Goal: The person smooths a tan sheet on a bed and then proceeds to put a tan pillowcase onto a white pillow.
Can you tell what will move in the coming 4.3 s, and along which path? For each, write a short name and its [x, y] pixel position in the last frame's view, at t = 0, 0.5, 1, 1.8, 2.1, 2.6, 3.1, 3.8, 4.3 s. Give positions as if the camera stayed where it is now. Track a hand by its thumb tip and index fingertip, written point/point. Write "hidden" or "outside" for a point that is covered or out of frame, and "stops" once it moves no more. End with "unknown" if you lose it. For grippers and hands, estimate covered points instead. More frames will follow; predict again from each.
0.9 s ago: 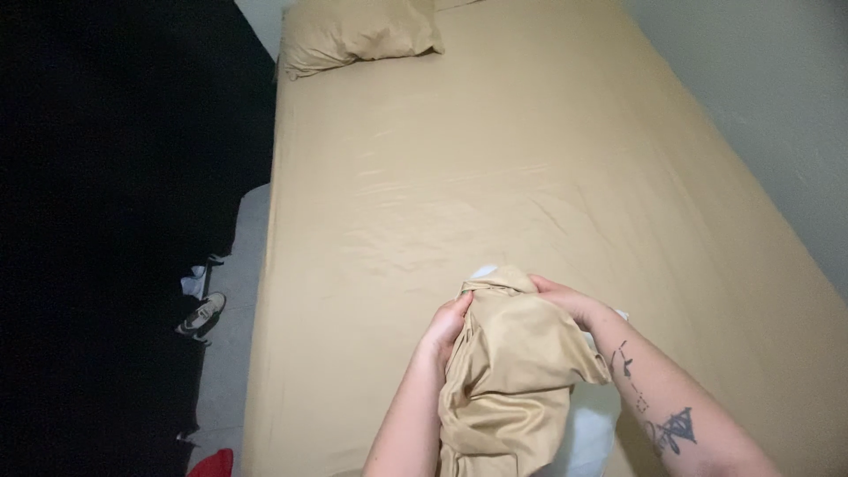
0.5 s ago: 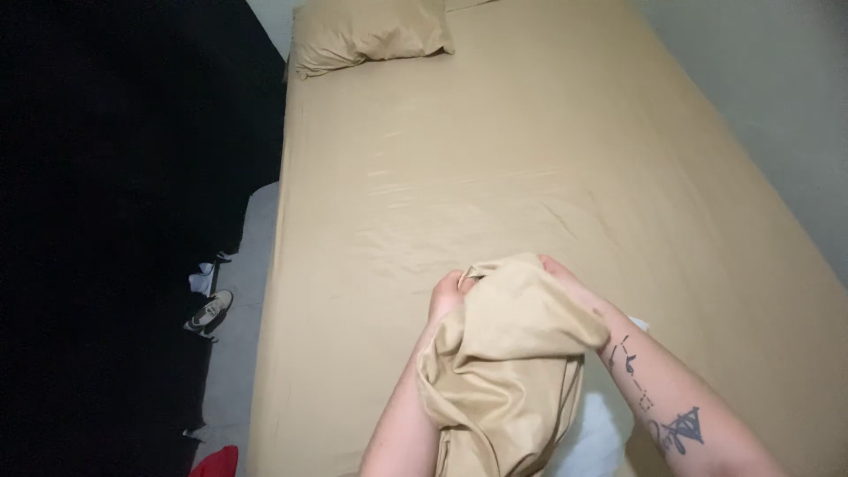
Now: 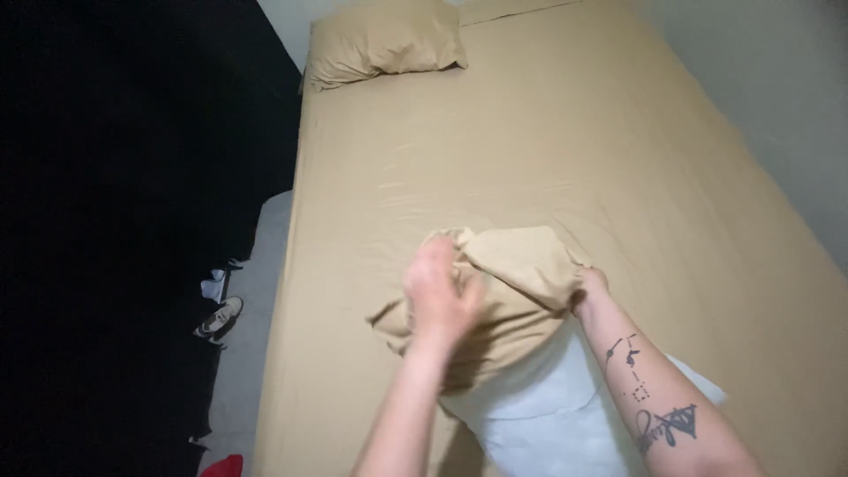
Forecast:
tan pillowcase: [493, 302] [453, 280] [448, 267] [448, 258] [453, 264] [453, 256] [459, 270] [452, 266] [449, 267]
white pillow: [556, 417] [557, 378] [526, 350] [514, 347] [518, 355] [524, 342] [529, 364] [538, 359] [545, 363]
left hand: [474, 274]/[449, 240] [533, 312]/[532, 283] [490, 290]/[478, 268] [468, 289]/[470, 286] [467, 311]/[465, 301] [457, 318]/[456, 312] [449, 335]/[441, 320] [509, 318]/[491, 284] [511, 300]/[494, 270]
right hand: [569, 261]/[555, 252] [543, 259]/[538, 261] [528, 263]/[549, 250] [479, 285]/[481, 255] [510, 276]/[514, 274] [465, 297]/[458, 271] [498, 292]/[498, 278] [536, 287]/[564, 259] [539, 299]/[546, 295]

